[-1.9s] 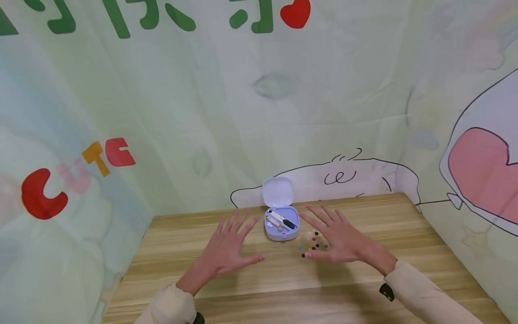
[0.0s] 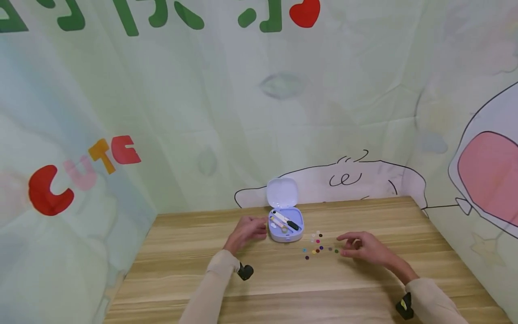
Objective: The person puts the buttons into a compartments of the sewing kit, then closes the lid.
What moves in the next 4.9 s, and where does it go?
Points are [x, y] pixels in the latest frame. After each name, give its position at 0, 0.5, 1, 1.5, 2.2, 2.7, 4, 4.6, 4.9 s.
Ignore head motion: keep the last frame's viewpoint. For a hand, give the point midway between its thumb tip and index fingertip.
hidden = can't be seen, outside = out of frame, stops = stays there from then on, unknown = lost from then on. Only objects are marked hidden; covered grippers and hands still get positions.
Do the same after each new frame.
green button: [337, 251] [337, 251] [336, 251] [337, 250] [330, 234] [318, 216] [295, 219] stops
right hand: [328, 245] [327, 250] [324, 249] [325, 248] [320, 232] [307, 215] [293, 209] [309, 226] [316, 241]

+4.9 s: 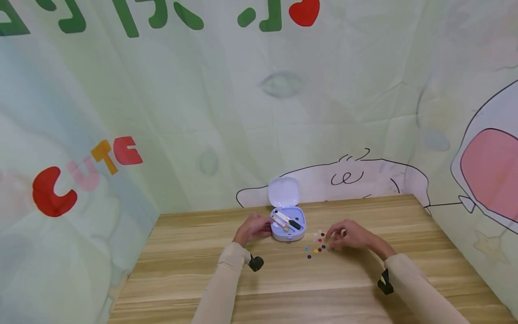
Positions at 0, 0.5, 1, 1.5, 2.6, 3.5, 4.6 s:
gray button: [333, 248] [333, 248] [333, 248] [332, 248] [331, 247] [314, 225] [300, 218]
right hand: [317, 240] [322, 247] [322, 247] [321, 248] [323, 247] [303, 224] [292, 213]

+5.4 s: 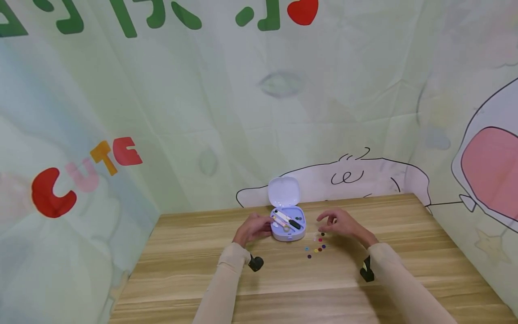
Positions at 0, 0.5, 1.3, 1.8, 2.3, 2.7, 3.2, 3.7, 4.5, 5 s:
black button: [323, 234] [323, 234] [322, 234] [322, 234] [322, 234] [316, 223] [301, 213] stops
right hand: [308, 223] [311, 231] [312, 232] [313, 234] [312, 232] [306, 221] [291, 211] [287, 206] [296, 210] [305, 222]

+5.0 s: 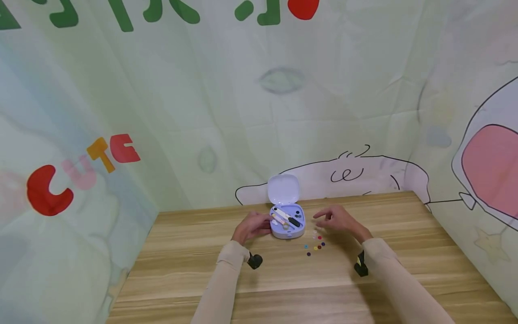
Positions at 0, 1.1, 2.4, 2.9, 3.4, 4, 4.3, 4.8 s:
pale whitish button: [318, 229] [318, 229] [318, 228] [317, 227] [312, 216] [301, 206] [296, 203] [294, 203]
right hand: [305, 220] [308, 226] [308, 227] [307, 223] [302, 214] [291, 204] [286, 202] [284, 200]

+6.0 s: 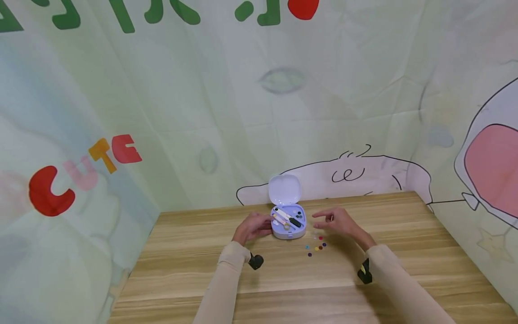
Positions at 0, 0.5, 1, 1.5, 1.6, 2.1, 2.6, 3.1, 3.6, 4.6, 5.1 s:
bright pink button: [321, 238] [321, 238] [320, 238] [320, 238] [320, 238] [319, 239] [316, 231] [309, 217] [301, 211] [295, 208] [294, 210]
right hand: [303, 220] [307, 236] [309, 237] [309, 237] [309, 236] [309, 236] [305, 228] [299, 215] [291, 208] [285, 204] [292, 205]

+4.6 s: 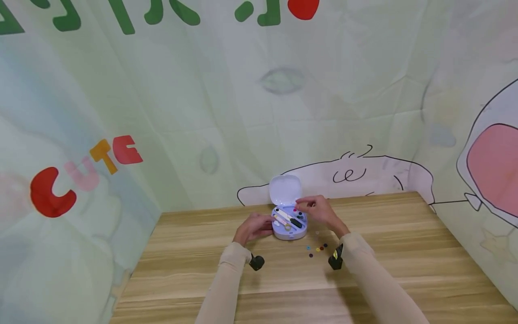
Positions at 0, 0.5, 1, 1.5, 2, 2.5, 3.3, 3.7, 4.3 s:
dark blue button: [325, 245] [325, 245] [325, 245] [325, 245] [324, 245] [324, 245] [324, 245] [323, 243] [314, 226]
right hand: [286, 204] [293, 206] [301, 218] [310, 235] [313, 244] [313, 244] [314, 243] [313, 239] [304, 224]

